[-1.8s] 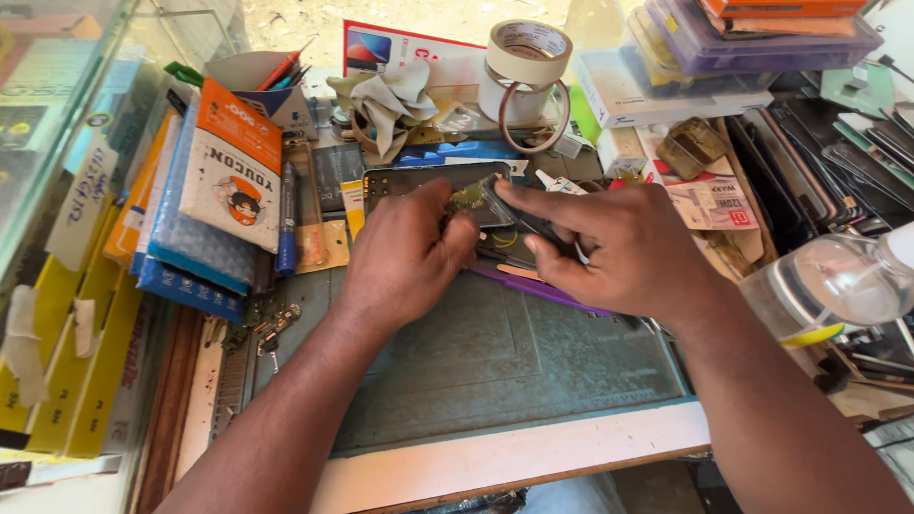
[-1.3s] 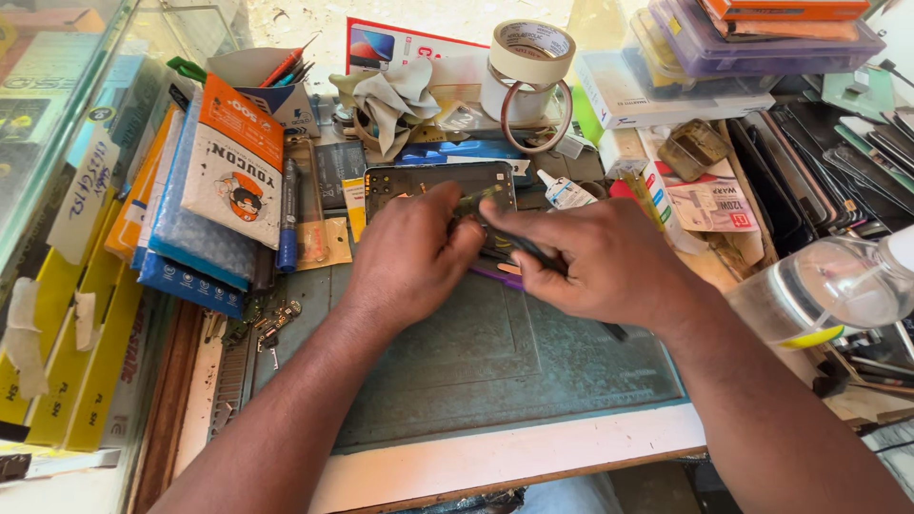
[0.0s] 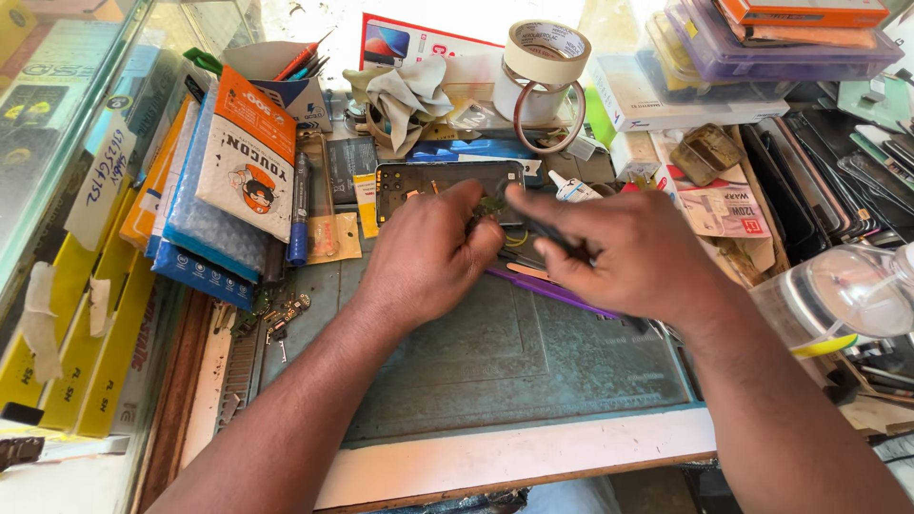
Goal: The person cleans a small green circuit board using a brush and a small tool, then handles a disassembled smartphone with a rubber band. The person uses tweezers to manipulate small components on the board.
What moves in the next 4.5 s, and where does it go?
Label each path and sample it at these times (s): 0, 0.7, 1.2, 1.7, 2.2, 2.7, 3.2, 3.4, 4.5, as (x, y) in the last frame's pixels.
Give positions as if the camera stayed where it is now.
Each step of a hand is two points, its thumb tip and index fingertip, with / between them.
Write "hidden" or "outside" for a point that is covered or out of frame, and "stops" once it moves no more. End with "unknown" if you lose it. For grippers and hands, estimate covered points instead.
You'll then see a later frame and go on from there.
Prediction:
black cleaning brush: (563, 241) (555, 256) (568, 258) (570, 241) (566, 248) (576, 268) (552, 235) (563, 263) (550, 265)
right hand: (548, 246)/(518, 191) (545, 264)/(504, 210) (555, 269)/(514, 226) (558, 257)/(527, 198) (551, 259)/(517, 212) (561, 280)/(515, 245) (545, 249)/(511, 194) (551, 278)/(510, 239) (532, 274)/(492, 227)

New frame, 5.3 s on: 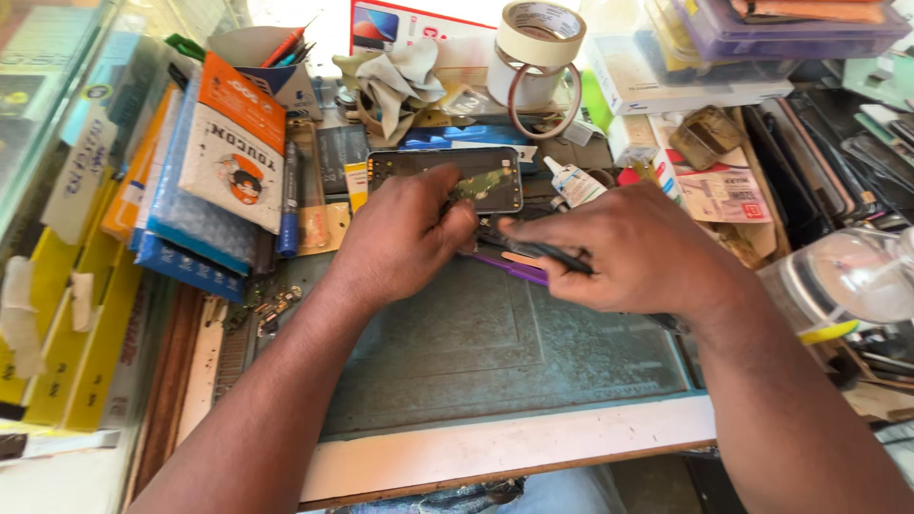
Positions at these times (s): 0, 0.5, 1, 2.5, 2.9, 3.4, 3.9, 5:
small green circuit board: (478, 183) (485, 174) (507, 194) (507, 197) (499, 202) (499, 200) (498, 199) (491, 203)
black cleaning brush: (560, 257) (568, 216) (601, 173) (573, 165) (571, 187) (559, 208) (562, 209) (563, 202)
left hand: (471, 205)/(453, 213) (473, 208)/(453, 213) (487, 230)/(466, 228) (496, 234)/(467, 236) (491, 234)/(466, 238) (488, 235)/(466, 236) stops
right hand: (547, 273)/(500, 232) (568, 238)/(534, 176) (581, 190)/(566, 148) (579, 162)/(564, 136) (540, 196)/(548, 176) (529, 221)/(541, 198) (533, 221)/(541, 198) (530, 212)/(542, 193)

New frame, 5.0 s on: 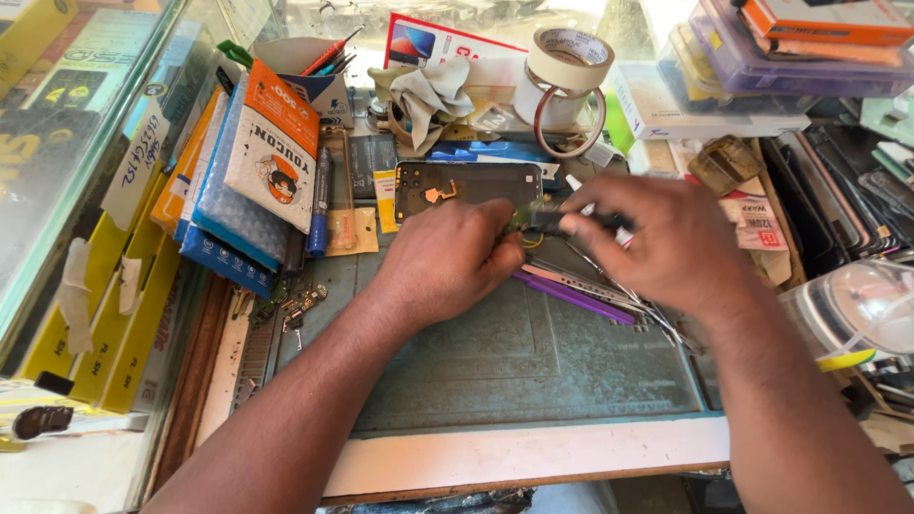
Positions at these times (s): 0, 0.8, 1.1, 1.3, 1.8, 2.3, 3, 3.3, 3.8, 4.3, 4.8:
black cleaning brush: (591, 220) (585, 226) (585, 222) (578, 232) (584, 220) (606, 208) (580, 231) (588, 220) (578, 229) (588, 224) (596, 217)

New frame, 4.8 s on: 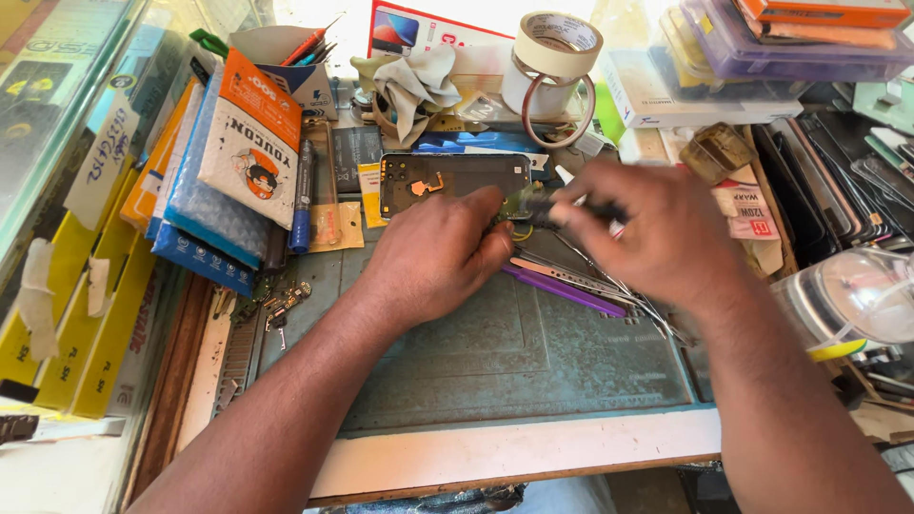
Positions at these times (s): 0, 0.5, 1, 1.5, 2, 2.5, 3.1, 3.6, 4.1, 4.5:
small green circuit board: (517, 204) (524, 202) (531, 207) (531, 208) (526, 211) hidden hidden hidden (516, 219) (518, 232)
black cleaning brush: (588, 211) (604, 194) (606, 199) (606, 204) (603, 190) (562, 207) (574, 203) (570, 210) (581, 202) (564, 215)
left hand: (502, 232)/(478, 232) (511, 233)/(493, 229) (514, 239)/(495, 227) (519, 235)/(498, 225) (517, 228)/(500, 250) (514, 229)/(488, 238) (509, 221)/(488, 228) (510, 225)/(482, 229) (500, 235)/(495, 271) (508, 238)/(499, 272)
right hand: (553, 216)/(565, 206) (571, 230)/(571, 163) (573, 214)/(558, 183) (571, 217)/(559, 187) (572, 217)/(569, 164) (552, 202)/(567, 190) (559, 201)/(570, 194) (557, 201)/(570, 191) (554, 225)/(555, 184) (550, 238)/(543, 194)

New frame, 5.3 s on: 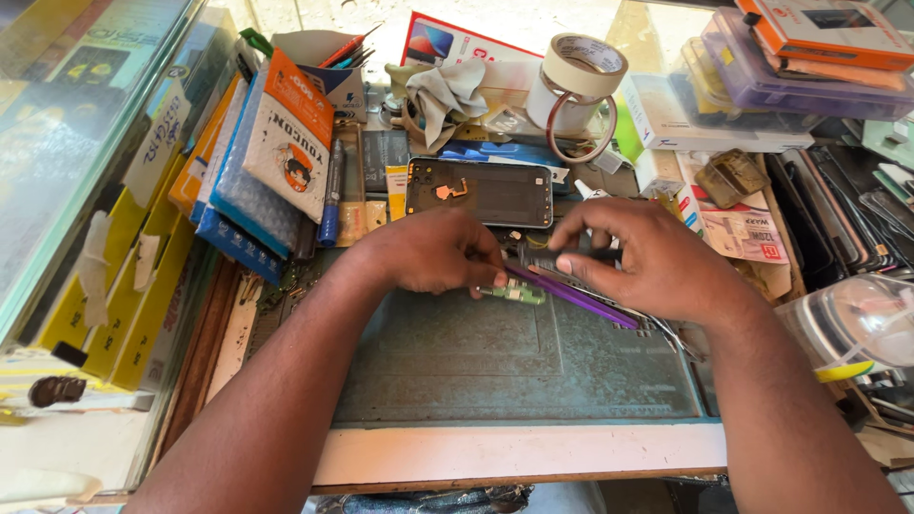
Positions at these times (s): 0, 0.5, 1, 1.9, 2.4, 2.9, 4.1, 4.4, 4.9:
small green circuit board: (514, 291) (498, 323) (499, 324) (500, 324) (499, 323) (485, 348) (478, 354) stops
black cleaning brush: (578, 257) (540, 291) (528, 301) (539, 298) (564, 302) (553, 287) (540, 324) (534, 326) (532, 330)
left hand: (500, 286)/(496, 283) (484, 307)/(489, 302) (484, 309)/(484, 303) (484, 310)/(481, 305) (484, 310)/(480, 305) (469, 338)/(459, 330) (462, 357)/(439, 344) stops
right hand: (560, 269)/(562, 248) (540, 313)/(526, 295) (526, 313)/(512, 301) (540, 310)/(527, 299) (552, 322)/(543, 315) (550, 307)/(541, 288) (542, 345)/(525, 331) (538, 349)/(525, 338) (524, 346)/(521, 334)

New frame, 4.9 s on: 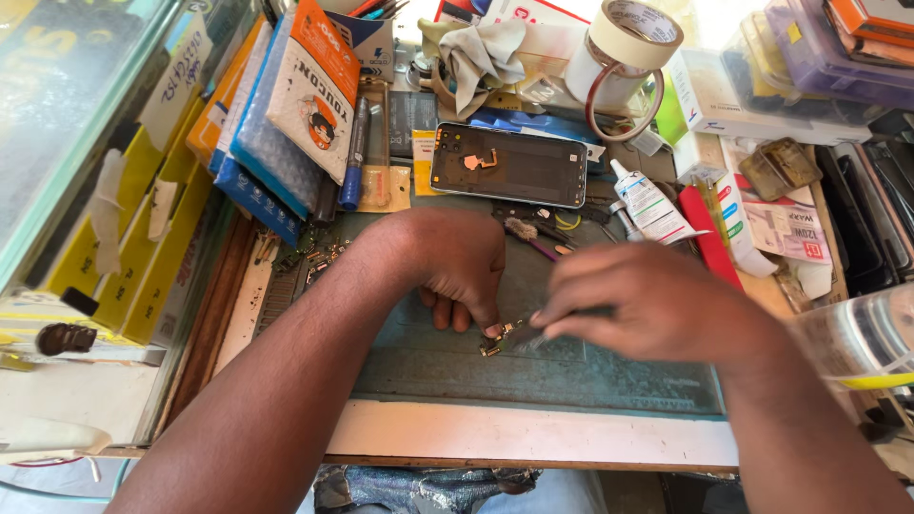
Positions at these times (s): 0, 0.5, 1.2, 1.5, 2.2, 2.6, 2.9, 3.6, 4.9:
black cleaning brush: (571, 318) (565, 323) (552, 321) (557, 323) (572, 305) (562, 319) (558, 323) (561, 319) (569, 305)
right hand: (561, 334)/(557, 322) (560, 341)/(549, 324) (548, 339)/(532, 323) (554, 343)/(541, 328) (564, 326)/(553, 312) (568, 327)/(566, 315) (551, 334)/(550, 317) (559, 337)/(557, 325) (562, 326)/(558, 308)

